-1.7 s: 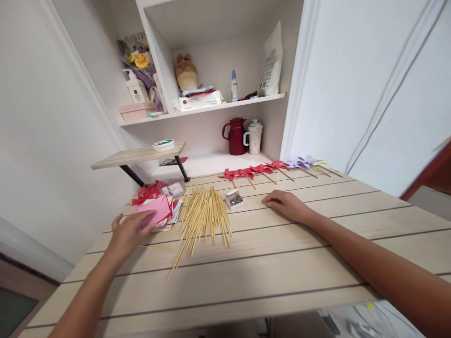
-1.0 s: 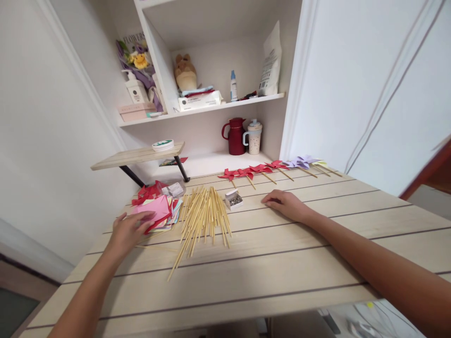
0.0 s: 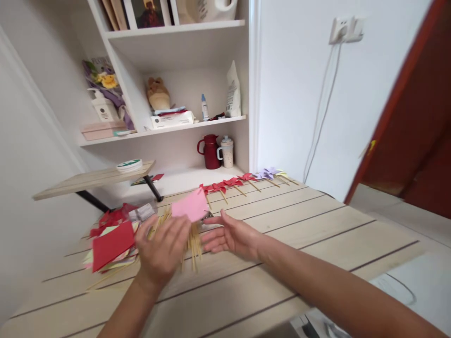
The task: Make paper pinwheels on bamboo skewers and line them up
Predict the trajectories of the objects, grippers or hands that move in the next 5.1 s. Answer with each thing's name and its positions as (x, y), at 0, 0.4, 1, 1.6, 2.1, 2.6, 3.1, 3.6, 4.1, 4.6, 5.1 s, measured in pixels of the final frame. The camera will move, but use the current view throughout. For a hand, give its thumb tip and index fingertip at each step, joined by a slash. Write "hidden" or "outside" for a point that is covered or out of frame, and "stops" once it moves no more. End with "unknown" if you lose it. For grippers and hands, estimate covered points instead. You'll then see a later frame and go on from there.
pink paper square: (190, 207) (232, 214) (215, 221) (205, 220) (206, 221) (211, 217) (209, 216) (209, 215) (216, 217) (217, 233) (202, 224)
left hand: (182, 232)/(194, 226) (224, 238)/(237, 233) (199, 219)/(206, 217) (201, 220)/(202, 218) (203, 223)/(204, 230) (201, 222)/(204, 241) (190, 220)/(208, 232) (184, 221)/(212, 236) (191, 219)/(206, 219) (213, 231)/(217, 232) (201, 221)/(203, 218)
right hand: (221, 208)/(206, 225) (229, 209)/(227, 207) (213, 212)/(214, 214) (211, 219)/(211, 216) (213, 217)/(216, 221) (218, 212)/(219, 213) (219, 211)/(220, 214) (219, 209)/(220, 213) (223, 207)/(220, 205) (221, 222)/(216, 217) (218, 218)/(214, 211)

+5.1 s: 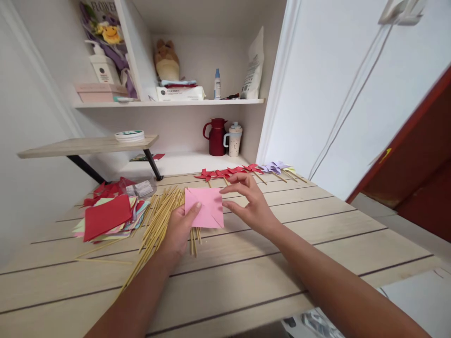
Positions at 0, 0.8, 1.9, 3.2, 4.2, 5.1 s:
pink paper square: (204, 207) (203, 206) (209, 207) (219, 214) (222, 193) (212, 200)
left hand: (204, 204)/(205, 202) (205, 204)/(208, 203) (213, 209)/(212, 209) (217, 216)/(218, 220) (217, 212)/(212, 199) (213, 206)/(211, 199)
right hand: (223, 203)/(221, 195) (211, 221)/(215, 224) (213, 213)/(216, 216) (218, 214)/(219, 212) (227, 194)/(224, 195) (219, 201)/(216, 200)

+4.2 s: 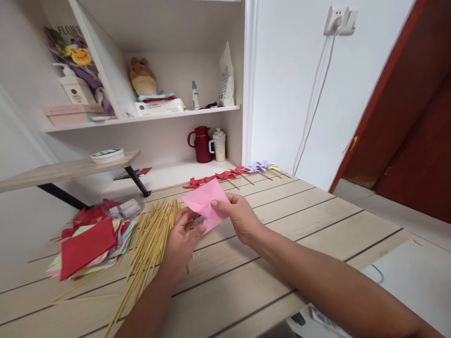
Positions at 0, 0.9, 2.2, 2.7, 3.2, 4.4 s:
pink paper square: (208, 203) (199, 212) (199, 215) (200, 214) (194, 213) (183, 214)
left hand: (205, 223)/(200, 210) (200, 218)/(199, 210) (194, 217)/(193, 219) (196, 216)/(197, 212) (194, 215)/(193, 209) (185, 212)/(185, 204)
right hand: (212, 204)/(210, 204) (205, 212)/(203, 211) (202, 215)/(199, 212) (202, 215)/(200, 210) (203, 213)/(203, 206) (202, 226)/(197, 213)

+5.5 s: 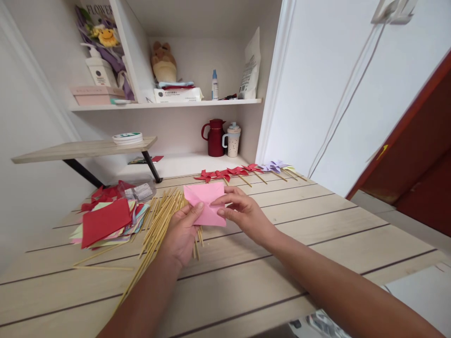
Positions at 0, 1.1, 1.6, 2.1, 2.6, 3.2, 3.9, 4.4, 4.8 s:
pink paper square: (205, 203) (213, 207) (205, 203) (210, 202) (211, 204) (212, 205) (212, 204) (220, 204) (221, 204)
left hand: (207, 203)/(208, 197) (214, 206)/(216, 203) (207, 202)/(208, 196) (213, 205)/(214, 201) (215, 206)/(214, 203) (216, 207)/(215, 204) (215, 207)/(214, 205) (214, 210)/(215, 212) (216, 211)/(217, 212)
right hand: (218, 212)/(213, 207) (215, 210)/(215, 213) (214, 218)/(210, 212) (215, 211)/(218, 214) (217, 209)/(221, 214) (219, 208)/(223, 214) (216, 210)/(222, 217) (221, 207)/(222, 186) (219, 215)/(221, 211)

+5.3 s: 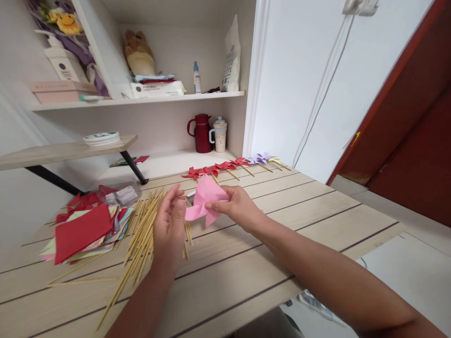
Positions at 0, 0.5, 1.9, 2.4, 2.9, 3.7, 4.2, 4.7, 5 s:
pink paper square: (206, 199) (205, 196) (184, 200) (190, 202) (191, 203) (195, 205) stops
left hand: (181, 201)/(179, 188) (210, 209)/(202, 197) (183, 199)/(180, 198) (192, 203)/(190, 200) (193, 203)/(192, 202) (199, 205)/(198, 203) stops
right hand: (205, 205)/(206, 204) (205, 202)/(205, 200) (208, 197)/(204, 191) (204, 208)/(199, 209) (202, 215)/(199, 215) (203, 206)/(208, 210) stops

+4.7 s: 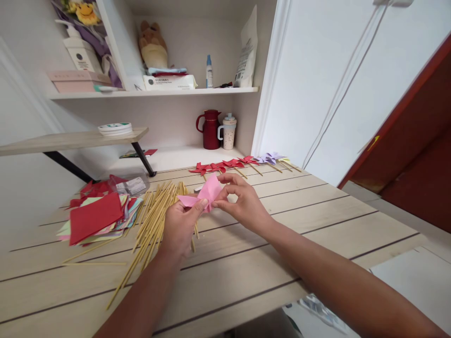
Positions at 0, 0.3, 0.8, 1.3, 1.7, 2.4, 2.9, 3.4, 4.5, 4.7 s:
right hand: (212, 203)/(219, 206) (212, 203)/(219, 207) (212, 203)/(220, 207) (211, 203)/(220, 206) (213, 203)/(220, 205) (212, 203)/(220, 206) (211, 203)/(219, 205) (222, 184)/(221, 172) (213, 198)/(217, 196) (211, 202)/(210, 199)

